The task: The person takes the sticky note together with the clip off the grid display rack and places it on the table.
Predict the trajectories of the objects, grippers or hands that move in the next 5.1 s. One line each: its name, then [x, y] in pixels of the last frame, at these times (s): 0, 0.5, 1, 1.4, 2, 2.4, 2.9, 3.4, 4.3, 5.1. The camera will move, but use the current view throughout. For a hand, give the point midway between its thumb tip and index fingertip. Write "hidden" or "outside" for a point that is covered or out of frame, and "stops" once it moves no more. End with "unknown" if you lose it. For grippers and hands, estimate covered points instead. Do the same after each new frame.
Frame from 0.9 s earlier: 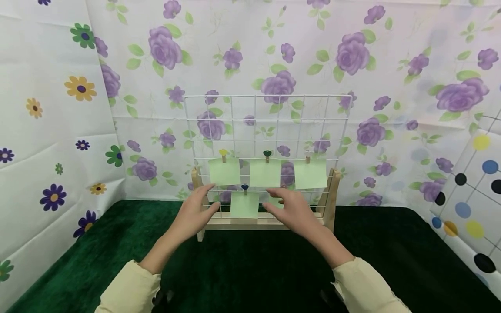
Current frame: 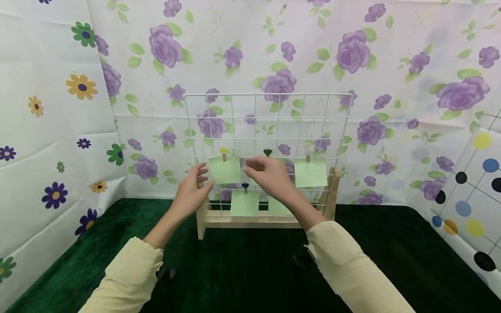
light green sticky note: [225, 170] [225, 170] [225, 170] [226, 170] [226, 171] [226, 170] [227, 171] [226, 171] [224, 176] [225, 192]
yellow heart wooden clip: [224, 154] [224, 154] [224, 154] [224, 153] [224, 154] [224, 154] [224, 154] [225, 150] [221, 153] [252, 175]
left hand: [208, 171] [207, 165] [209, 165] [210, 162] [210, 161] [210, 161] [210, 161] [210, 162] [207, 165] [209, 181]
right hand: [242, 164] [229, 153] [223, 148] [221, 146] [218, 148] [218, 150] [219, 151] [220, 147] [216, 149] [246, 172]

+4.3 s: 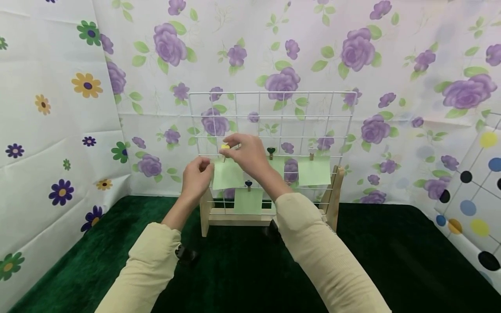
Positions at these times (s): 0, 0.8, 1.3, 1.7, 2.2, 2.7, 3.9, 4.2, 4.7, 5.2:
light green sticky note: [228, 174] [230, 190] [227, 199] [222, 207] [214, 220] [200, 231] [183, 245] [180, 244] [178, 247] [178, 248]
yellow heart wooden clip: [225, 151] [256, 173] [273, 183] [289, 193] [312, 209] [333, 223] [353, 241] stops
left hand: [211, 164] [212, 179] [210, 188] [207, 196] [199, 208] [187, 218] [170, 230] [168, 231] stops
right hand: [220, 147] [249, 170] [267, 180] [283, 189] [304, 203] [326, 215] [343, 233] stops

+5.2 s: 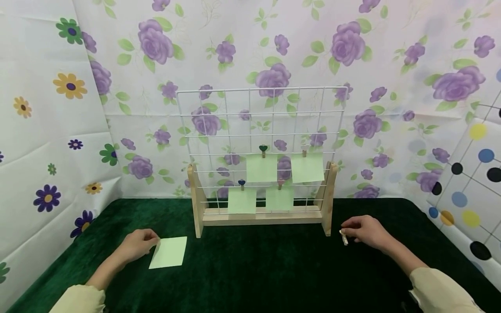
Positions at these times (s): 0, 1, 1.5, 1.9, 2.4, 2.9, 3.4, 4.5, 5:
light green sticky note: [168, 252] [157, 256] stops
left hand: [159, 237] [173, 224] [195, 215] [212, 207] [225, 197] [233, 186] [237, 180] [243, 169] [244, 167]
right hand: [336, 228] [330, 207] [318, 205] [308, 197] [294, 186] [284, 171] [276, 160] [264, 149] [261, 145]

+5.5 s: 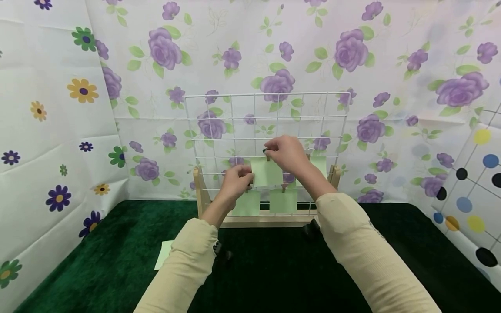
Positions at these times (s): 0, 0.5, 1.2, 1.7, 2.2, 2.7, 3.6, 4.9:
light green sticky note: [267, 172] [266, 172] [264, 173] [263, 177] [260, 189] [253, 204] [232, 225] [212, 245]
green heart wooden clip: [267, 154] [266, 154] [266, 152] [271, 150] [278, 161] [285, 178] [311, 204] [353, 236]
left hand: [250, 172] [250, 170] [249, 170] [248, 176] [244, 187] [237, 200] [217, 222] [197, 242]
right hand: [262, 149] [261, 151] [262, 150] [265, 148] [272, 160] [279, 175] [305, 200] [346, 230]

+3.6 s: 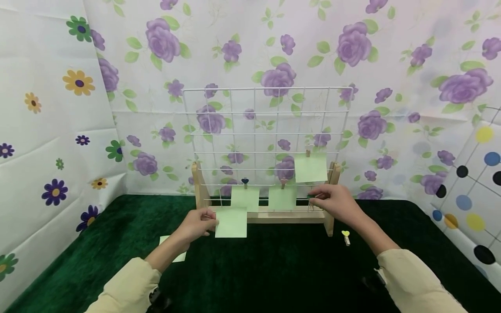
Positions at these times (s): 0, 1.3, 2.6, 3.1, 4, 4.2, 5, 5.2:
light green sticky note: [231, 222] [212, 241] [203, 247] stops
green heart wooden clip: [311, 201] [353, 233] [356, 237] stops
left hand: [216, 218] [196, 238] [188, 245] [187, 244] [193, 227] [195, 222] [215, 204] [219, 198]
right hand: [304, 196] [345, 227] [348, 231] [348, 231] [350, 218] [349, 210] [336, 181] [330, 176]

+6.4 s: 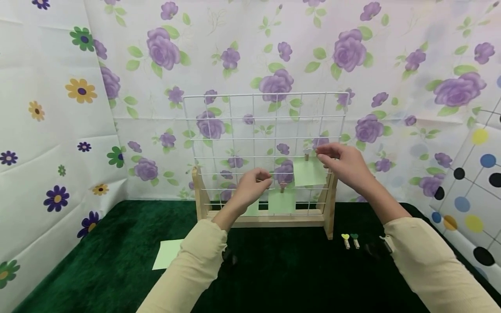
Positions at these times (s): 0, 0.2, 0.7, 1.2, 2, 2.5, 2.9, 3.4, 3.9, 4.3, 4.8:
light green sticky note: [309, 170] [309, 170] [309, 170] [310, 171] [310, 171] [308, 171] [307, 171] [306, 171] [306, 175] [307, 178] [305, 187]
white heart wooden clip: [307, 155] [307, 155] [307, 155] [307, 154] [306, 154] [305, 154] [305, 153] [304, 152] [306, 148] [308, 153] [315, 162]
left hand: [268, 178] [277, 177] [286, 173] [288, 171] [292, 171] [290, 169] [289, 169] [289, 169] [289, 173] [289, 176] [286, 185]
right hand: [312, 153] [311, 152] [306, 150] [302, 150] [299, 150] [300, 152] [300, 151] [299, 151] [301, 146] [303, 152] [309, 160]

